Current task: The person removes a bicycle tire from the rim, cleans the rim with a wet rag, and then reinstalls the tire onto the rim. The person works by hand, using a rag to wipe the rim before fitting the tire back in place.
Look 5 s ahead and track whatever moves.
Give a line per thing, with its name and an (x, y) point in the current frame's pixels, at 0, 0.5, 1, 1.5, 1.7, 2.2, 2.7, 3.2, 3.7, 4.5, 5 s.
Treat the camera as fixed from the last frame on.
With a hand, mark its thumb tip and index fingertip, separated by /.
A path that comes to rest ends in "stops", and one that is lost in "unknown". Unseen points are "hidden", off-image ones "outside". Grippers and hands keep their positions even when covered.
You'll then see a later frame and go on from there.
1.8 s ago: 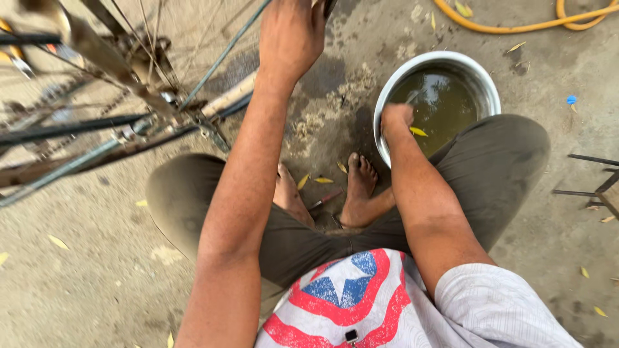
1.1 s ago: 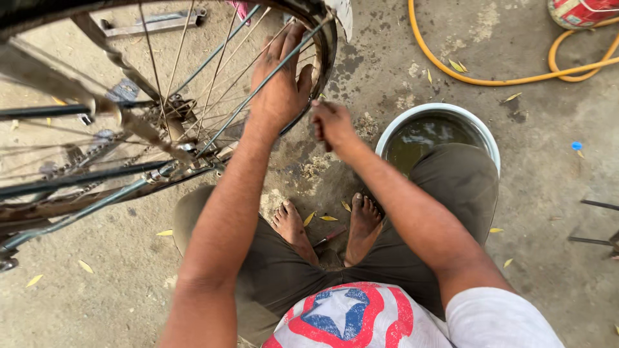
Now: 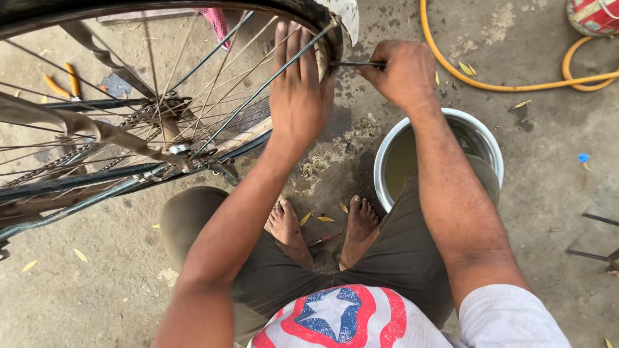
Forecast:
red-handled metal tire lever: (372, 65) (342, 74) (312, 102) (284, 128) (319, 88) (347, 70) (316, 60) (310, 106) (295, 127) (338, 127) (375, 61)
spoked bicycle rear wheel with tire: (169, 121) (172, 125) (172, 124) (163, 132) (179, 132) (187, 131) (246, 76) (253, 65) (166, 126) stops
left hand: (331, 77)/(310, 45) (301, 78)/(292, 40) (326, 57)/(314, 30) (316, 67)/(288, 45) (303, 65)/(283, 62) (299, 69)/(272, 46) (275, 87)/(261, 50) (277, 67)/(272, 48) (306, 77)/(297, 57) (333, 63)/(314, 52) (329, 97)/(318, 51)
right hand: (359, 70)/(376, 64) (334, 78)/(335, 81) (305, 88)/(301, 85) (302, 83)/(291, 91) (306, 88)/(314, 107) (316, 72)/(340, 67) (291, 65)/(309, 50) (296, 99)/(306, 113) (293, 105)/(288, 111) (322, 97)/(325, 111) (351, 68)/(374, 63)

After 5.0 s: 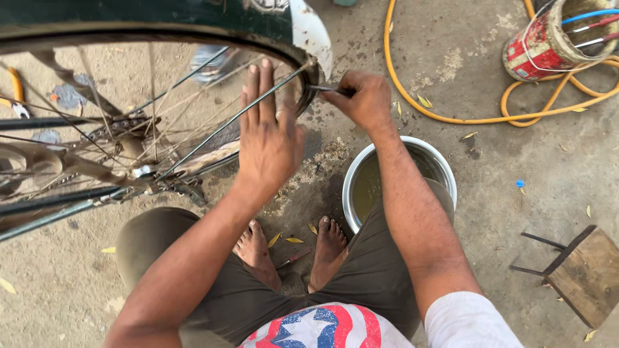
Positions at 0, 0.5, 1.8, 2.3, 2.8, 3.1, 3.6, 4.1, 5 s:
red-handled metal tire lever: (343, 92) (328, 96) (305, 142) (343, 86) (292, 150) (275, 137) (340, 124) (341, 80) hidden
left hand: (301, 125)/(291, 82) (287, 119)/(280, 82) (318, 95)/(302, 73) (312, 85)/(299, 70) (290, 99)/(289, 76) (307, 98)/(293, 77) (316, 91)/(296, 73) (307, 126)/(305, 107) (293, 105)/(284, 83)
right hand: (321, 97)/(343, 94) (313, 98)/(317, 94) (302, 117)/(302, 127) (325, 90)/(341, 89) (285, 130)/(286, 142) (273, 110)/(269, 117) (320, 121)/(332, 129) (327, 86)/(337, 82) (276, 112)/(256, 106)

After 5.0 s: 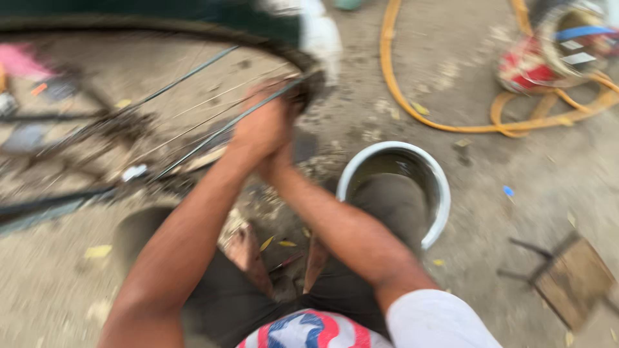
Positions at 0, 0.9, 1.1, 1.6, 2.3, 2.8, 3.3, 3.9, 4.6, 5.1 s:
red-handled metal tire lever: hidden (299, 91) (297, 86) (305, 123) (325, 110) (340, 101) (344, 55) (299, 93) (245, 139) (334, 117)
spoked bicycle rear wheel with tire: (124, 147) (202, 108) (201, 120) (130, 146) (125, 144) (128, 141) (164, 111) (149, 136) (134, 141) (135, 139)
left hand: (292, 107)/(284, 85) (232, 92)/(218, 86) (239, 113)/(233, 107) (287, 103)/(287, 77) (301, 95)/(286, 74) (306, 92)/(292, 82) (322, 74)/(322, 43) (310, 97)/(308, 67) (307, 91)/(298, 76) (318, 86)/(301, 79)
right hand: (274, 114)/(254, 106) (285, 96)/(306, 80) (282, 92)/(300, 85) (300, 129)/(304, 133) (268, 119)/(261, 118) (326, 106)/(345, 102) (340, 58)/(341, 68) (286, 113)/(282, 107) (274, 106)/(253, 111) (322, 127)/(330, 128)

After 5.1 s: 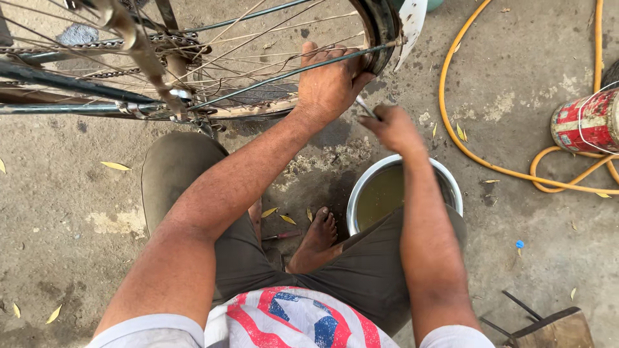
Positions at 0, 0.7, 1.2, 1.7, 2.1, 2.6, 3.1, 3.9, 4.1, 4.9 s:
red-handled metal tire lever: (373, 114) (362, 131) (354, 143) (400, 84) (385, 84) (288, 103) (330, 140) (377, 106) (393, 92) (405, 146)
spoked bicycle rear wheel with tire: (180, 70) (187, 72) (179, 74) (187, 73) (189, 68) (184, 70) (184, 74) (187, 73) (188, 68) (209, 61)
left hand: (371, 76)/(357, 64) (353, 81)/(353, 67) (362, 86)/(355, 79) (358, 116)/(366, 93) (332, 81)/(343, 45) (354, 83)/(365, 58) (371, 82)/(356, 60) (367, 83)/(353, 72) (376, 78)/(366, 69) (373, 77)/(374, 70)
right hand: (358, 120)/(365, 124) (312, 103)/(315, 89) (347, 109)/(344, 121) (385, 82)/(404, 88) (372, 78)/(376, 88) (312, 94)/(314, 73) (343, 99)/(334, 112) (368, 110)/(383, 108) (397, 90)/(402, 88) (405, 153)/(406, 133)

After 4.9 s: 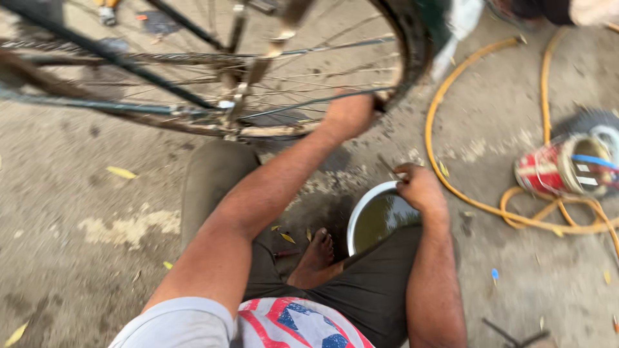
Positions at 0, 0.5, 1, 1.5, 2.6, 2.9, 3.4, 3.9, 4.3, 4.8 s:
red-handled metal tire lever: (399, 176) (393, 153) (392, 152) (355, 146) (322, 147) (357, 162) (376, 135) (385, 122) (371, 122) (321, 121)
spoked bicycle rear wheel with tire: (232, 85) (227, 85) (218, 88) (232, 82) (227, 88) stops
left hand: (376, 114)/(376, 108) (353, 122)/(347, 117) (337, 125)/(341, 120) (374, 95)/(372, 70) (373, 114)/(358, 97) (372, 116)/(358, 98) (370, 112)/(357, 94) (342, 132)/(348, 116) (339, 123)/(346, 95) (315, 133)/(324, 107)
right hand: (399, 181)/(400, 165) (388, 150)/(392, 140) (387, 151)/(392, 148) (348, 149)/(345, 158) (356, 117)/(332, 137) (364, 123)/(359, 155) (364, 130)/(377, 153) (364, 121)/(389, 131) (359, 120)/(370, 130) (330, 104)/(321, 112)

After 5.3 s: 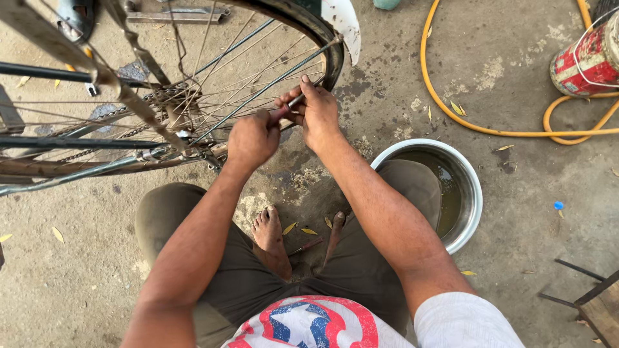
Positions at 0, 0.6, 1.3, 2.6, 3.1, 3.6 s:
red-handled metal tire lever: (289, 106) (359, 122) (300, 105) (362, 102) (372, 78) (359, 67)
left hand: (277, 126)/(270, 125) (424, 204)/(420, 210) (283, 138)/(276, 135) (414, 141)/(411, 132) (359, 146)/(349, 136) (338, 105)/(326, 72)
right hand: (306, 78)/(299, 92) (346, 132)/(356, 132) (312, 79)/(299, 92) (350, 104)/(360, 99) (350, 83)/(375, 82) (342, 67)/(361, 63)

